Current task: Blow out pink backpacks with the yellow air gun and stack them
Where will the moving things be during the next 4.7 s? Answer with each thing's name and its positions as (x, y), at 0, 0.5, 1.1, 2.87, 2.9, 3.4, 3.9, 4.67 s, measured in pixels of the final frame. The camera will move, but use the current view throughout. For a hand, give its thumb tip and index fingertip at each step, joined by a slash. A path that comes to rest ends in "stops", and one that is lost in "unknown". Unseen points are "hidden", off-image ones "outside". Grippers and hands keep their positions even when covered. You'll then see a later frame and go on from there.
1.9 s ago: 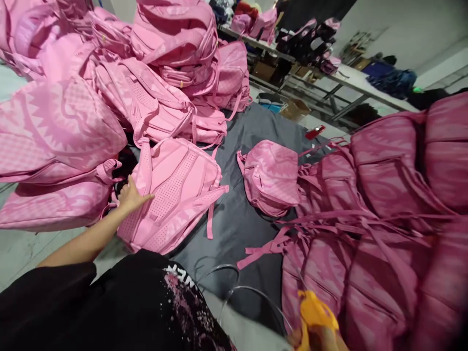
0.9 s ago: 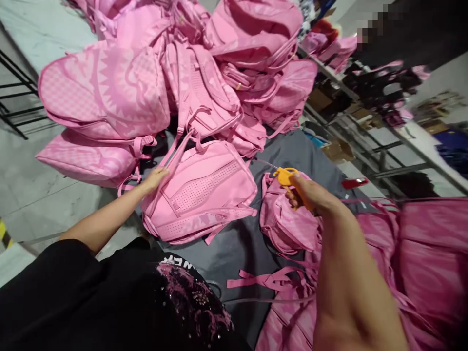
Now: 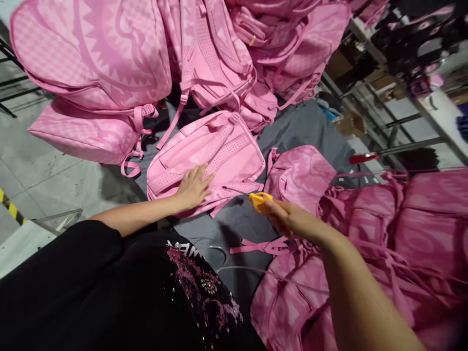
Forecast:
yellow air gun: (261, 202) (263, 239) (209, 246) (204, 224) (203, 225) (195, 236) (181, 239) (181, 239)
pink patterned backpack: (206, 161) (208, 164) (211, 158) (221, 155) (220, 155) (220, 155) (221, 155) (225, 155)
left hand: (206, 193)/(211, 176) (200, 178)/(203, 187) (208, 190)/(212, 181) (177, 150)/(190, 171) (177, 150)/(191, 171) (177, 149)/(191, 170) (178, 149)/(191, 168) (184, 167)/(190, 177)
right hand: (272, 193)/(270, 206) (276, 230)/(273, 247) (209, 249)/(209, 252) (199, 226)/(199, 228) (199, 227)/(199, 229) (192, 237)/(190, 235) (185, 241)/(173, 245) (179, 240)/(174, 244)

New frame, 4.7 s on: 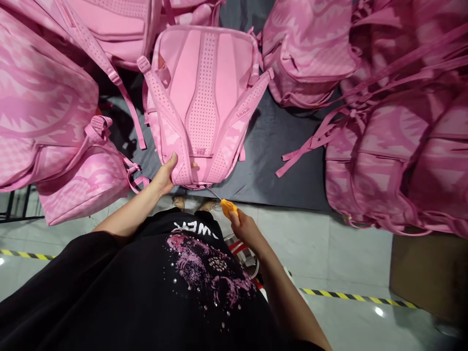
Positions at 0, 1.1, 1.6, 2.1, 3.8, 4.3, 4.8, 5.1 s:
yellow air gun: (229, 209) (248, 218) (269, 209) (243, 182) hidden hidden hidden (246, 178)
pink patterned backpack: (203, 102) (201, 112) (204, 111) (209, 111) (193, 69) (179, 73) (172, 63) (172, 71)
left hand: (177, 152)/(191, 155) (198, 187)/(208, 168) unknown
right hand: (229, 212)/(227, 217) (249, 220)/(240, 227) (269, 216)/(254, 215) (239, 175)/(236, 183) unknown

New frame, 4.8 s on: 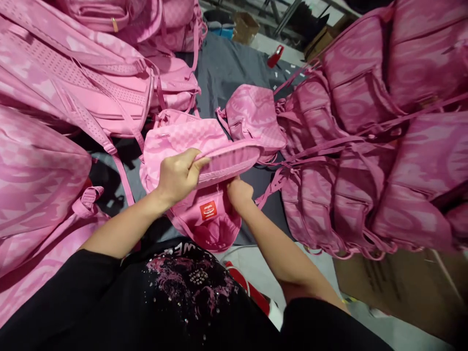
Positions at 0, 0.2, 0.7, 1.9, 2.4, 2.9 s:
yellow air gun: hidden (237, 236) (226, 218) (217, 184) (227, 167) (237, 164)
pink patterned backpack: (192, 178) (183, 177) (220, 193) (229, 153) (215, 144) (214, 145)
left hand: (209, 162)/(202, 168) (212, 165)/(204, 169) (237, 183)/(223, 176) (212, 158)/(212, 141) (202, 218)/(201, 207) (205, 206)/(200, 205)

